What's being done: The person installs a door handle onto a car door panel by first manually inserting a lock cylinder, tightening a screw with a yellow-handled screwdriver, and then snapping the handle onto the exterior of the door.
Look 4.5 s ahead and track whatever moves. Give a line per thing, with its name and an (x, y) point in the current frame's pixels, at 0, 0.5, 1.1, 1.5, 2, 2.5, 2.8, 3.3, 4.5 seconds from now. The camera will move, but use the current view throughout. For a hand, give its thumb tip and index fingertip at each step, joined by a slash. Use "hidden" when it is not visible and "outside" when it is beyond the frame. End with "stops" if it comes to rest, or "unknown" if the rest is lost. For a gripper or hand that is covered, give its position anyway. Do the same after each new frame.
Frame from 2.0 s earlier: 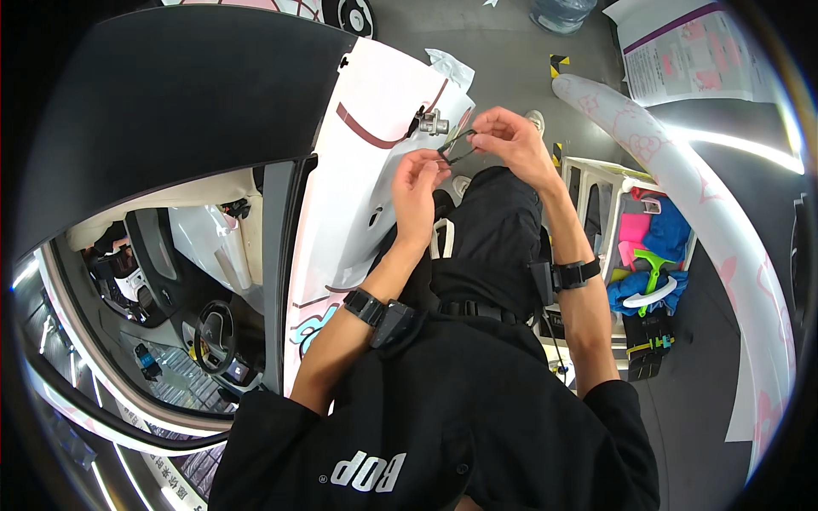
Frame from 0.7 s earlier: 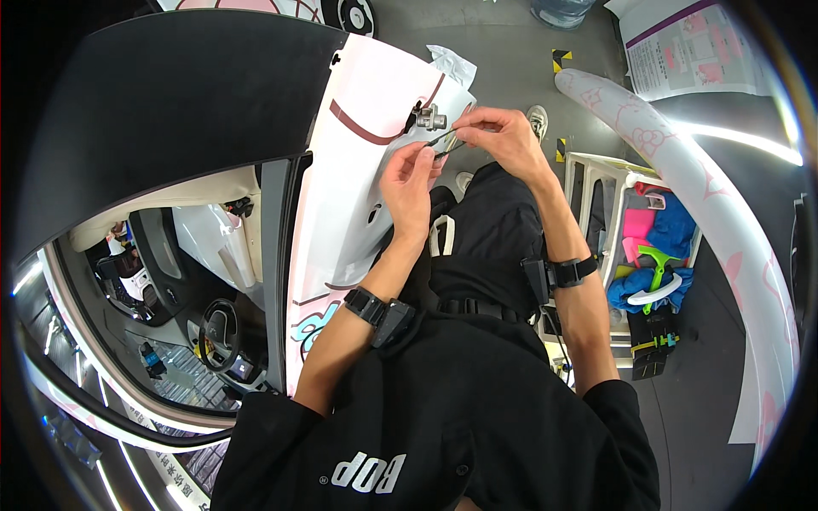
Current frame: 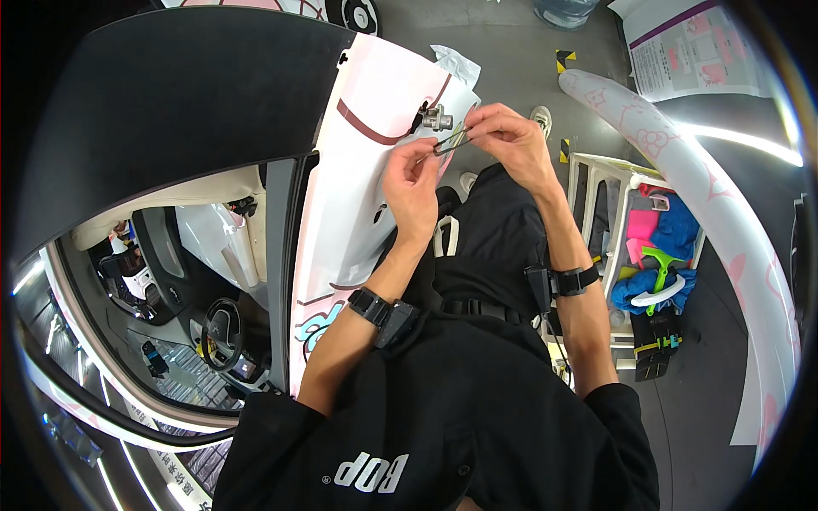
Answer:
black rubber gasket: (451, 142) (452, 134) (436, 123) (428, 124) (425, 126) (428, 123) (430, 119) (433, 119) (443, 132)
left hand: (439, 157)/(428, 144) (444, 154)/(437, 149) (434, 142)/(432, 137) (428, 142)/(425, 135) (427, 140)/(430, 137) (432, 139)/(434, 133) (433, 137)/(430, 131) (429, 138)/(426, 132) (430, 150)/(429, 147)
right hand: (477, 139)/(470, 130) (469, 124)/(463, 114) (447, 105)/(439, 101) (440, 111)/(430, 110) (441, 125)/(434, 114) (440, 108)/(440, 111) (440, 105)/(440, 111) (442, 108)/(445, 117) (457, 125)/(449, 123)

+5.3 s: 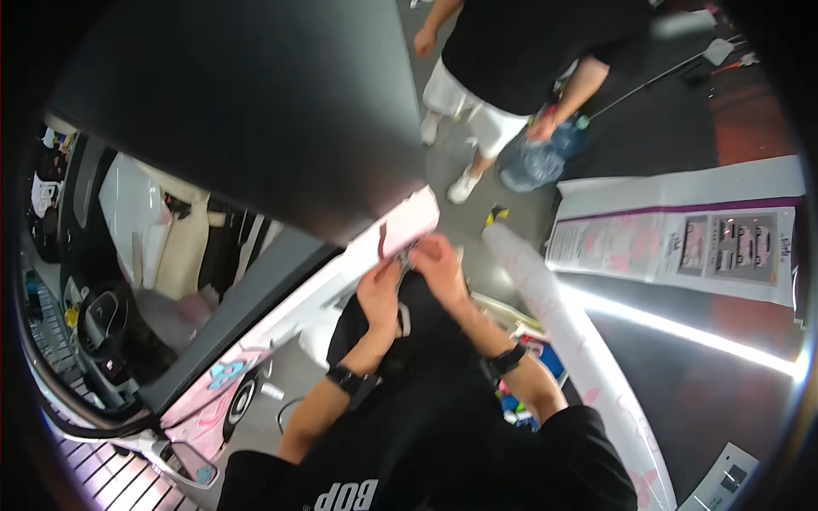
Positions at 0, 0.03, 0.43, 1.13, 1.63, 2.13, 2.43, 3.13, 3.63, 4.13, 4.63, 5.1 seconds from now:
right hand: (413, 253)/(419, 240) (413, 254)/(419, 240) (422, 246)/(419, 241) (421, 241)/(431, 235) (420, 238)/(437, 215) (424, 243)/(427, 236) (423, 243)/(424, 237) (417, 236)/(436, 219) (418, 236)/(429, 216) stops

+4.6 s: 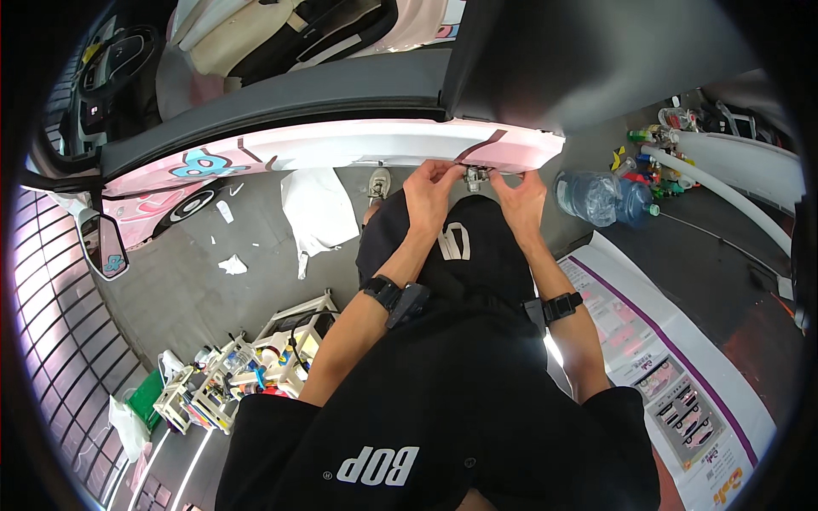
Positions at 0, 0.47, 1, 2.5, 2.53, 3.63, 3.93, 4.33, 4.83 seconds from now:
white door handle: hidden hidden hidden hidden hidden (430, 377) (422, 386) (458, 318) (402, 219)
pink and white car door: (329, 142) (329, 142) (329, 142) (329, 142) (329, 142) (329, 142) (329, 142) (329, 142) (327, 116)
left hand: (459, 167)/(455, 166) (460, 167)/(451, 165) (457, 167)/(447, 165) (461, 197)/(458, 196) (463, 198)/(460, 199) (470, 156)/(468, 167) (457, 194)/(452, 198) (379, 108)/(407, 119) (362, 49)/(376, 33)
right hand: (495, 170)/(510, 161) (494, 169)/(509, 159) (488, 171)/(506, 155) (499, 177)/(510, 174) (501, 184)/(509, 183) (420, 370)/(415, 381) (422, 378)/(416, 382) (458, 317)/(467, 313) (396, 211)/(404, 213)

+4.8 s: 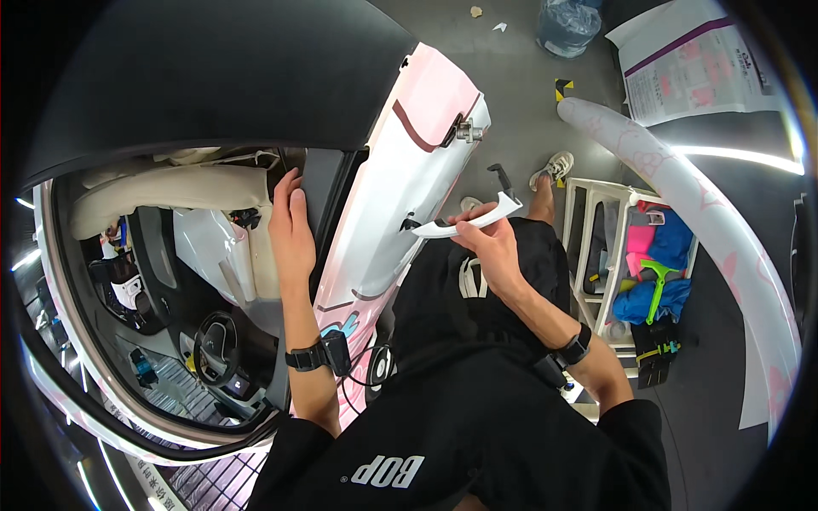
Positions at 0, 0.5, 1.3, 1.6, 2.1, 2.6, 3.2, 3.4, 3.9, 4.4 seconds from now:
white door handle: (470, 224) (447, 201) (449, 199) (451, 199) (463, 198) (460, 201) (449, 185) (452, 180) (442, 185) (425, 177)
pink and white car door: (351, 234) (351, 232) (357, 232) (364, 251) (364, 251) (364, 251) (364, 251) (364, 251) (364, 251) (348, 234)
left hand: (295, 191)/(292, 172) (295, 191)/(303, 183) (294, 193)/(301, 186) (386, 249)/(390, 250) (445, 213)/(452, 201) (438, 215)/(444, 203) (429, 204)/(438, 188) (430, 199)/(443, 175) (432, 212)/(432, 187) (409, 200)/(413, 173)
right hand: (460, 225)/(468, 218) (439, 199)/(440, 194) (445, 186)/(444, 188) (447, 189)/(452, 199) (488, 124)/(484, 143) (481, 143)/(474, 132) (484, 141)/(479, 127) (488, 138)/(482, 124) (425, 20)/(419, 22) (187, 80)/(204, 128)

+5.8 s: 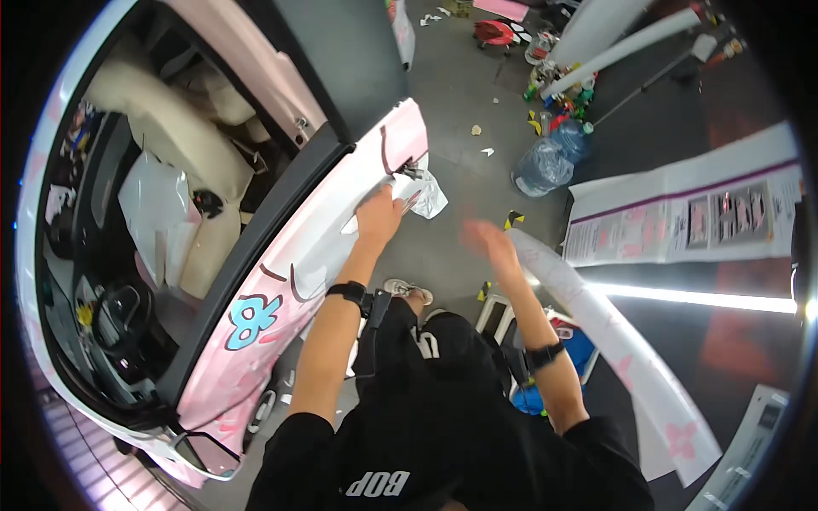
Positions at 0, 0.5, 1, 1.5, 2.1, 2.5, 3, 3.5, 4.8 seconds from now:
white door handle: (371, 207) (353, 197) (422, 274) (446, 324) (428, 291) (394, 247) (411, 254) (430, 263) (422, 263)
small pink-white handle end cap: hidden (564, 331) (564, 331) (564, 331) (564, 331) (564, 331) (564, 331) (564, 331) (555, 312)
pink and white car door: (316, 226) (295, 220) (354, 284) (381, 323) (361, 290) (333, 254) (348, 248) (374, 235) (359, 274)
left hand: (400, 199)/(387, 195) (385, 186)/(371, 185) (450, 271)/(437, 266) (472, 322)/(463, 310) (455, 289)/(447, 274) (423, 245)/(417, 227) (441, 250)/(422, 240) (440, 234)/(430, 228) (449, 247)/(457, 244)
right hand: (481, 224)/(468, 223) (505, 351)/(497, 347) (508, 346)/(499, 340) (509, 376)/(502, 369) (508, 349)/(501, 342) (480, 291)/(473, 284) (501, 331)/(494, 324) (506, 400)/(504, 399) (554, 321)/(550, 315)

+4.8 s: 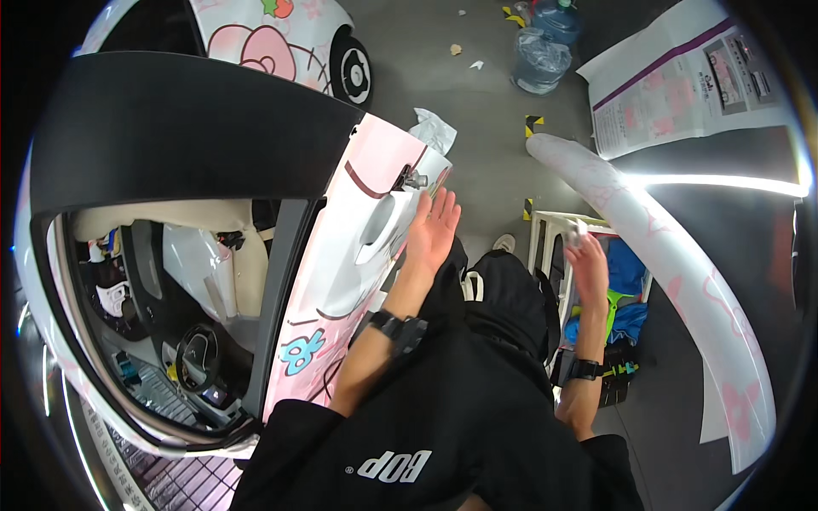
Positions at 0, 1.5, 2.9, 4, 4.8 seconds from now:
small pink-white handle end cap: (580, 230) (437, 177) (435, 181) (438, 184) (431, 182)
left hand: (422, 199)/(433, 191) (432, 193)/(441, 188) (445, 206)/(438, 187) (427, 184)/(427, 178) (427, 192)/(425, 186)
right hand: (584, 240)/(580, 232) (440, 191)/(440, 170) (440, 176)/(432, 175) (451, 191)/(445, 171) (434, 188)/(429, 171)

